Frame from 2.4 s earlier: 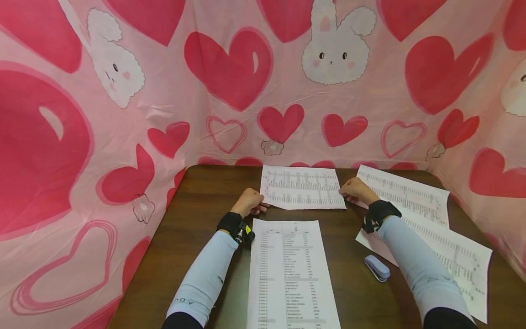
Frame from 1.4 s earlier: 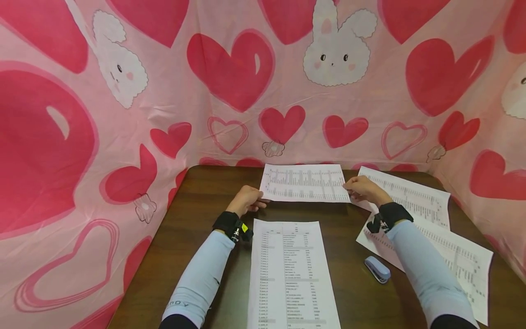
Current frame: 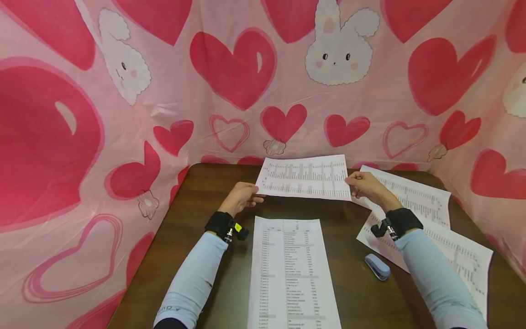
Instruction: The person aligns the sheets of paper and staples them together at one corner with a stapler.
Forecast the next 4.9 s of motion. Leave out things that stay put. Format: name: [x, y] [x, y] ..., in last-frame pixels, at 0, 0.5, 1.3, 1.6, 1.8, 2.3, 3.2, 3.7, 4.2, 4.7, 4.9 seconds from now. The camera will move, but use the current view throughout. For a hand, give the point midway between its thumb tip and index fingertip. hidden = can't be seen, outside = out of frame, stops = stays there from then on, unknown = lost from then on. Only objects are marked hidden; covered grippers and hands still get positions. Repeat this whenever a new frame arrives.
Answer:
printed paper sheet with grey bands: [304, 177] [303, 175] [299, 169] [298, 169] [298, 168] [300, 172] [305, 185] stops
right hand: [344, 182] [344, 182] [340, 181] [340, 179] [340, 178] [343, 173] [344, 170] [342, 174] [344, 174] [343, 177] [340, 178]

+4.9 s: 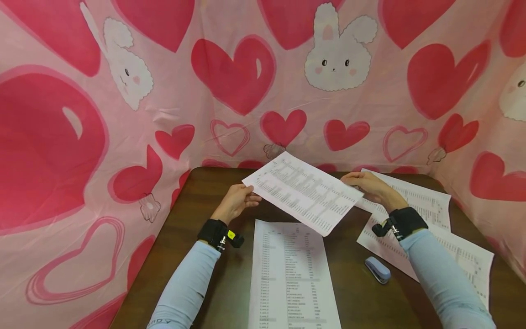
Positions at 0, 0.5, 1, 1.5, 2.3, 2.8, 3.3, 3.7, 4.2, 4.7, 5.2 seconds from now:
printed paper sheet with grey bands: [303, 191] [306, 200] [311, 210] [312, 222] [308, 238] [306, 249] [301, 259] [298, 267] [295, 274] [293, 280] [293, 282]
left hand: [252, 187] [255, 191] [259, 194] [261, 198] [260, 203] [260, 209] [256, 216] [255, 223] [254, 230] [254, 236] [254, 238]
right hand: [339, 181] [330, 184] [327, 184] [324, 187] [327, 207] [331, 217] [326, 230] [326, 238] [324, 247] [323, 252] [322, 252]

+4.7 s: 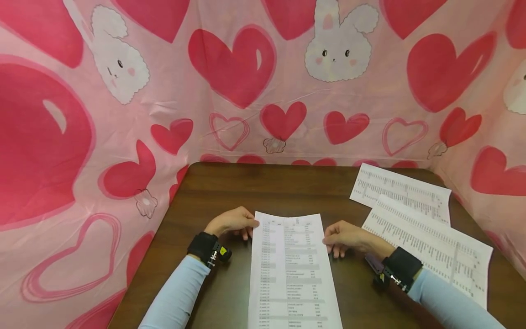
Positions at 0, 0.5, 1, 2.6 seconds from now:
left hand: [253, 231] [253, 233] [252, 220] unknown

